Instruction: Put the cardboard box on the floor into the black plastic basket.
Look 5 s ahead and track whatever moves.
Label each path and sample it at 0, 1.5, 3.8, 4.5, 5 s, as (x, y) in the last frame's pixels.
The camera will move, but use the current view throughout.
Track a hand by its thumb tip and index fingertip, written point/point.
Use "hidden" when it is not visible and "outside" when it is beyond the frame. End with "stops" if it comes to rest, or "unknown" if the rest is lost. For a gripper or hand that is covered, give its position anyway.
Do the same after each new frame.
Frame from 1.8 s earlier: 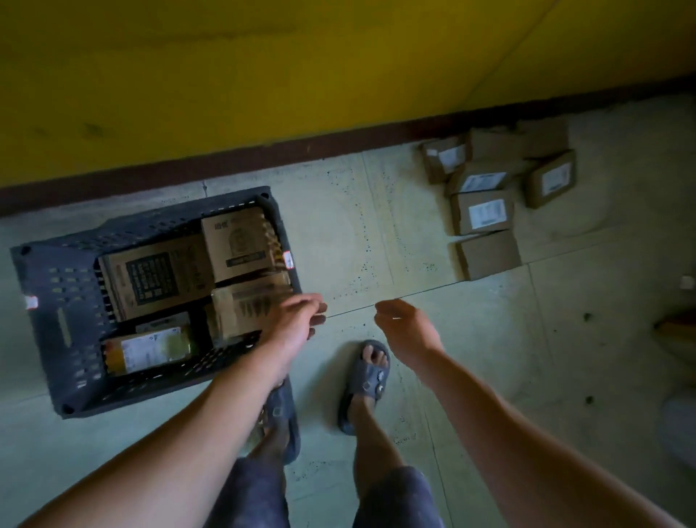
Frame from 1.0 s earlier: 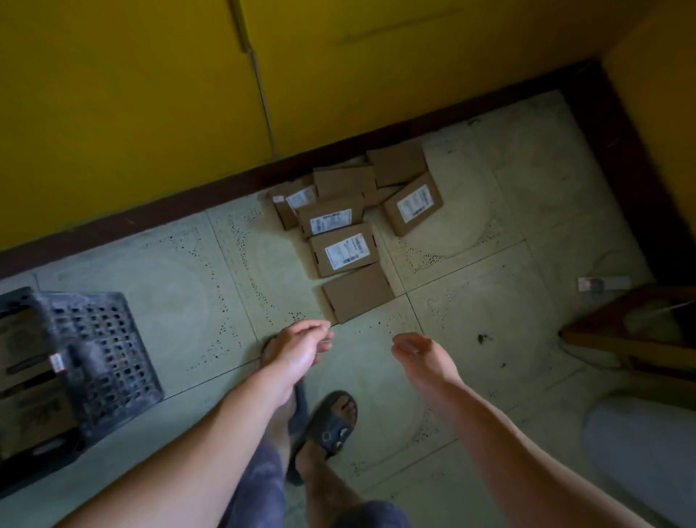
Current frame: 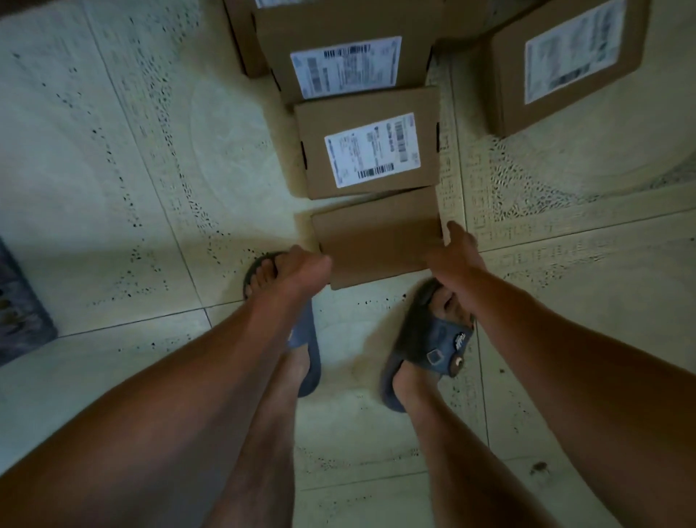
plain brown cardboard box: (378, 236) hidden outside stops

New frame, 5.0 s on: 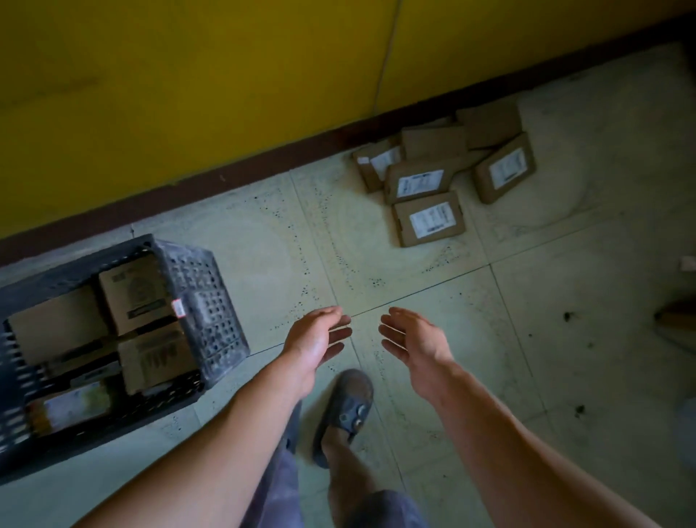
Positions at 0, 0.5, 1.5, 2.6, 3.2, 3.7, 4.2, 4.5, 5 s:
cardboard box with white label: (428, 219) (428, 219) (437, 221) (339, 311) (131, 420) (36, 395) (6, 386) (39, 351) (45, 330)
left hand: (338, 311)/(347, 306) (407, 233)/(409, 236) (420, 228)/(418, 226) (318, 383)/(291, 366) outside/(54, 512) outside outside outside (9, 379)/(19, 370)
right hand: (395, 320)/(386, 309) (478, 241)/(468, 238) (471, 228)/(466, 229) (418, 312)/(408, 296) (209, 407)/(190, 394) (85, 388)/(73, 373) (25, 402)/outside (63, 369)/(68, 350) (62, 359)/(53, 356)

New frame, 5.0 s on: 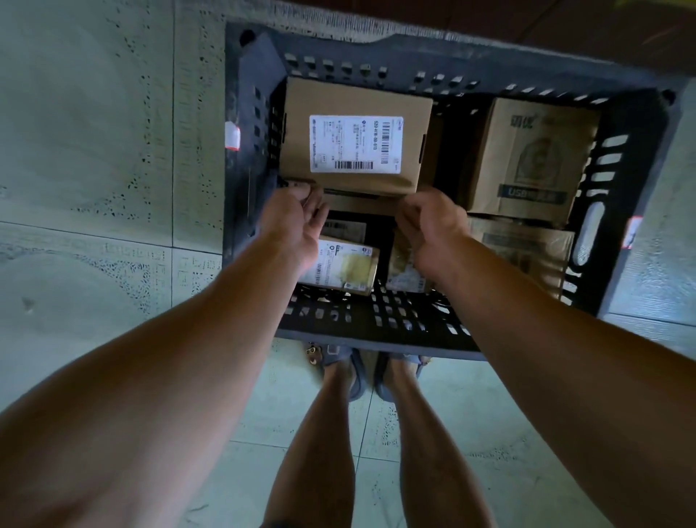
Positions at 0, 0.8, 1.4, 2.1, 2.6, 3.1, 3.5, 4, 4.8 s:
left hand: (313, 195)/(314, 185) (692, 316)/(669, 300) outside outside outside outside outside outside outside
right hand: (403, 209)/(405, 199) outside outside outside outside outside outside outside outside

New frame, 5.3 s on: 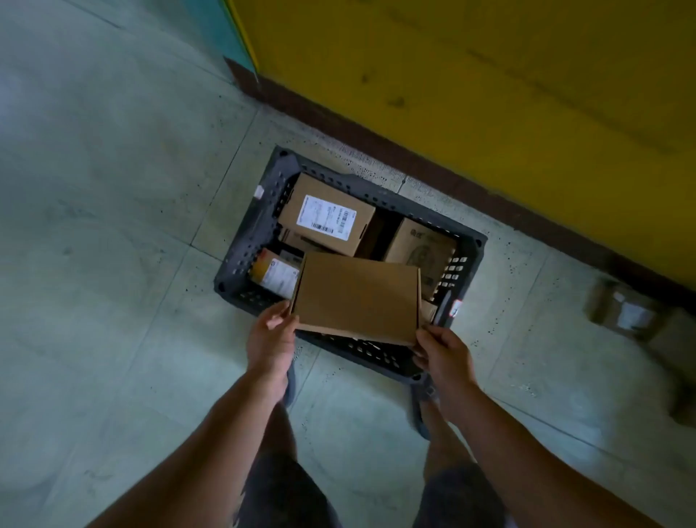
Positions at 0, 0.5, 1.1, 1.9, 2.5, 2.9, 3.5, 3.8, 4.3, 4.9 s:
cardboard box labeled on one side: (358, 297) (305, 278) (302, 269) (294, 274) (288, 277) stops
left hand: (301, 319)/(291, 305) (248, 280)/(259, 280) (264, 280)/(266, 282) (270, 284)/(285, 247) (341, 306)/(346, 295) (448, 370)/(457, 373) outside outside outside outside
right hand: (417, 331)/(416, 325) (341, 303)/(338, 300) (324, 307)/(327, 296) (321, 297)/(329, 281) (359, 329)/(357, 318) (464, 425)/(460, 420) outside outside outside outside

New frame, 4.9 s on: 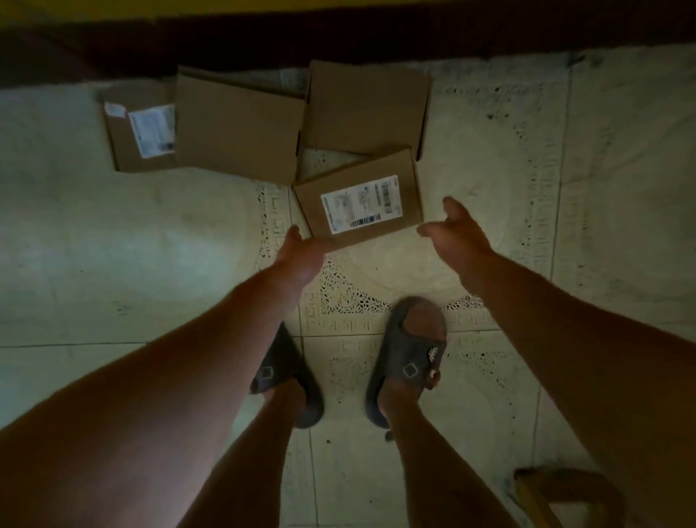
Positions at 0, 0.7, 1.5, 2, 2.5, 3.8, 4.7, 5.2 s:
cardboard box with white label: (359, 200) (313, 301) outside outside outside outside stops
left hand: (342, 237)/(312, 226) (216, 332)/(210, 285) unknown
right hand: (421, 223)/(446, 196) (404, 333)/(407, 309) outside outside outside outside outside outside

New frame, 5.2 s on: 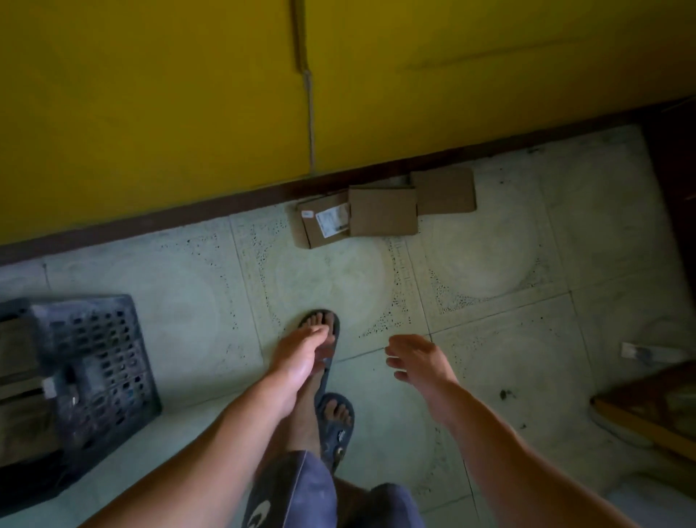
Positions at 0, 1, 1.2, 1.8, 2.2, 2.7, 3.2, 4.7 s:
plain flat cardboard box: (383, 211) (385, 219) (391, 236) (320, 331) outside outside outside outside
left hand: (326, 328)/(334, 325) (369, 230)/(353, 228) (359, 253)/(359, 247) (277, 384)/(268, 365) outside outside outside outside
right hand: (392, 345)/(384, 344) (413, 238)/(411, 235) (423, 255)/(423, 257) (382, 352)/(383, 344) outside outside outside outside

